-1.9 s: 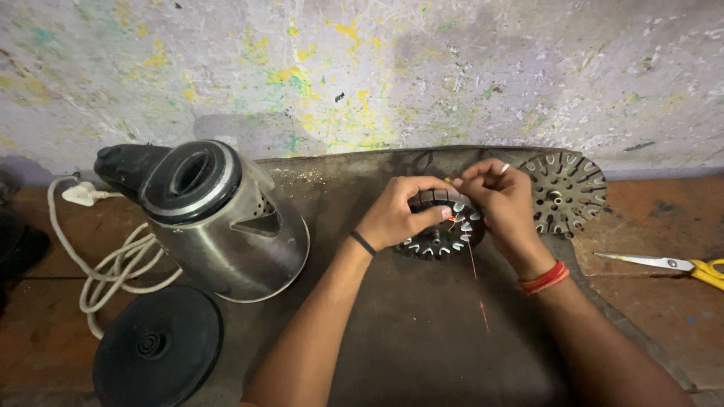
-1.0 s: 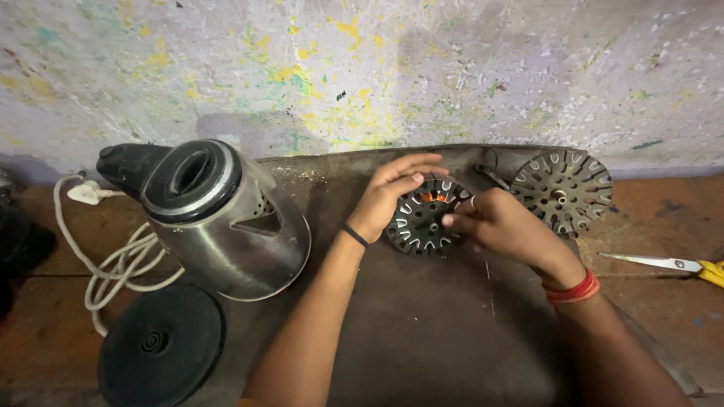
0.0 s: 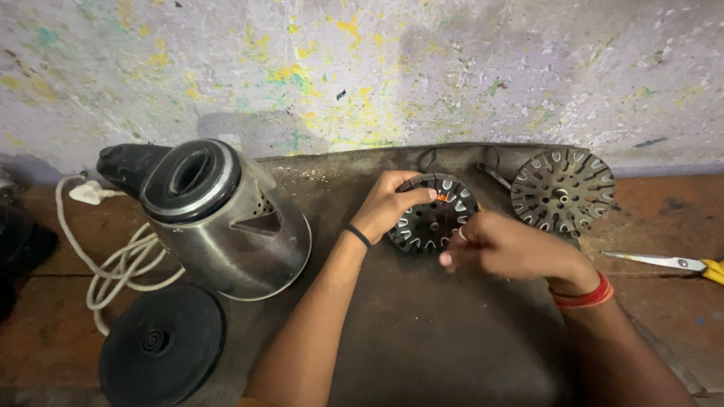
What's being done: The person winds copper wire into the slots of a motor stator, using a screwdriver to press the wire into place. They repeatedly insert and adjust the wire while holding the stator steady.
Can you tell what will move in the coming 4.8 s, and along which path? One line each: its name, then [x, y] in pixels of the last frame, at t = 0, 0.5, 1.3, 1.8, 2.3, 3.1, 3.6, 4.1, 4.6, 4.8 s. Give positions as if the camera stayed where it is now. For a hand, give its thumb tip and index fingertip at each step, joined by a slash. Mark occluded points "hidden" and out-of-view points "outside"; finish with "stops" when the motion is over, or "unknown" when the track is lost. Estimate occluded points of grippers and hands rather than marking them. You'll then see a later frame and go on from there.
yellow-handled screwdriver: [489, 223] [489, 223] [489, 223] [489, 223] [489, 223] [518, 152] [479, 157] [548, 144] [573, 174] [547, 173]
thin copper wire: [449, 224] hidden hidden hidden [432, 283] stops
left hand: [433, 194]/[437, 192] [433, 197]/[438, 182] [431, 190]/[440, 175] [436, 191]/[442, 178] [425, 186]/[438, 178] stops
right hand: [442, 262]/[446, 268] [429, 263]/[430, 255] [392, 274]/[411, 275] [377, 398]/[384, 381] [485, 209]/[507, 210] [497, 164]/[503, 151] [472, 183]/[472, 172] [511, 153]/[508, 153] [517, 178]/[517, 172] [494, 183]/[493, 177]

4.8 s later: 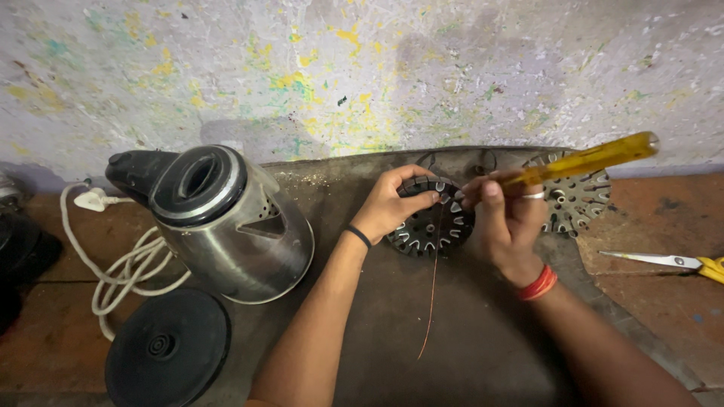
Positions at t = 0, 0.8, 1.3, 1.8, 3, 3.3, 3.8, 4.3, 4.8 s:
yellow-handled screwdriver: [543, 173] [555, 166] [538, 175] [533, 187] [570, 166] [474, 198] [474, 204] [474, 209] hidden
thin copper wire: [434, 280] [434, 280] [434, 280] [434, 280] [434, 280] [434, 280] [431, 282] [425, 260] [419, 237]
left hand: [437, 197]/[437, 183] [433, 192]/[440, 182] [429, 193]/[440, 183] [428, 194]/[437, 183] [432, 198]/[436, 189] [423, 191]/[434, 184] [424, 191]/[431, 198] [430, 195]/[437, 195] [426, 196]/[430, 171]
right hand: [492, 183]/[491, 177] [501, 176]/[508, 170] [482, 184]/[485, 180] [474, 187]/[474, 187] [510, 171]/[508, 170] [488, 209]/[496, 203] [454, 220]/[446, 209] [409, 344]/[389, 319] [473, 204]/[451, 194]

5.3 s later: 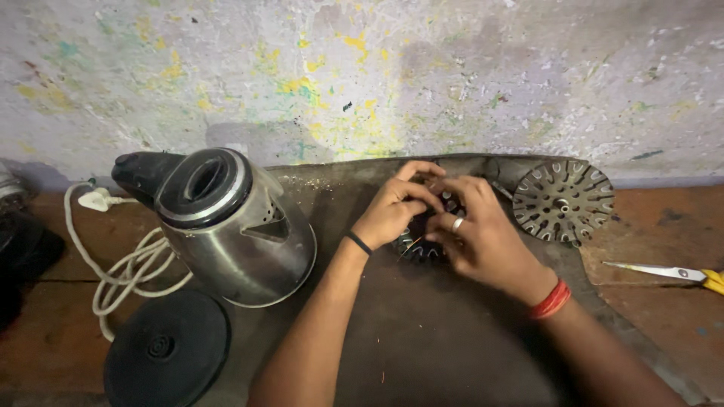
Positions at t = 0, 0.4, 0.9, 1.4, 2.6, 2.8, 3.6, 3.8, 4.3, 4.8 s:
thin copper wire: [413, 245] [449, 221] [473, 212] [448, 252] [446, 260] [446, 261] [448, 271] stops
left hand: [428, 208]/[440, 210] [425, 213]/[442, 221] [438, 214]/[437, 216] [438, 186]/[434, 180] [432, 188]/[439, 179] [438, 187]/[435, 184] [440, 195]/[438, 183] stops
right hand: [433, 239]/[430, 222] [462, 195]/[469, 187] [488, 177]/[495, 171] [477, 187]/[468, 180] [467, 184]/[453, 184] [462, 184]/[456, 194] [507, 172]/[501, 183] [496, 229]/[493, 228] [487, 233]/[480, 231] [492, 237]/[485, 232]

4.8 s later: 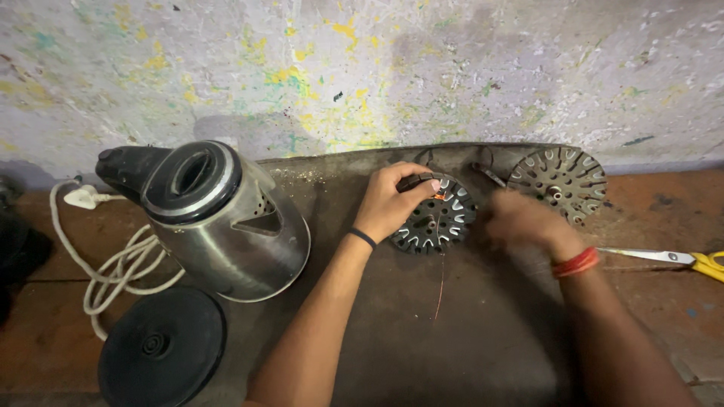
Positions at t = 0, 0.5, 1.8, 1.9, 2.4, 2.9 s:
thin copper wire: [442, 260] [443, 262] [458, 266] [462, 271] [443, 264] [437, 304]
left hand: [435, 185]/[431, 175] [427, 177]/[433, 171] [437, 193]/[431, 178] [438, 196]/[429, 181] [438, 198]/[432, 182] [441, 206]/[439, 175]
right hand: [488, 228]/[481, 223] [453, 195]/[462, 197] [448, 214]/[456, 205] [455, 214]/[464, 207] [451, 271]/[442, 269] [419, 256]/[419, 249]

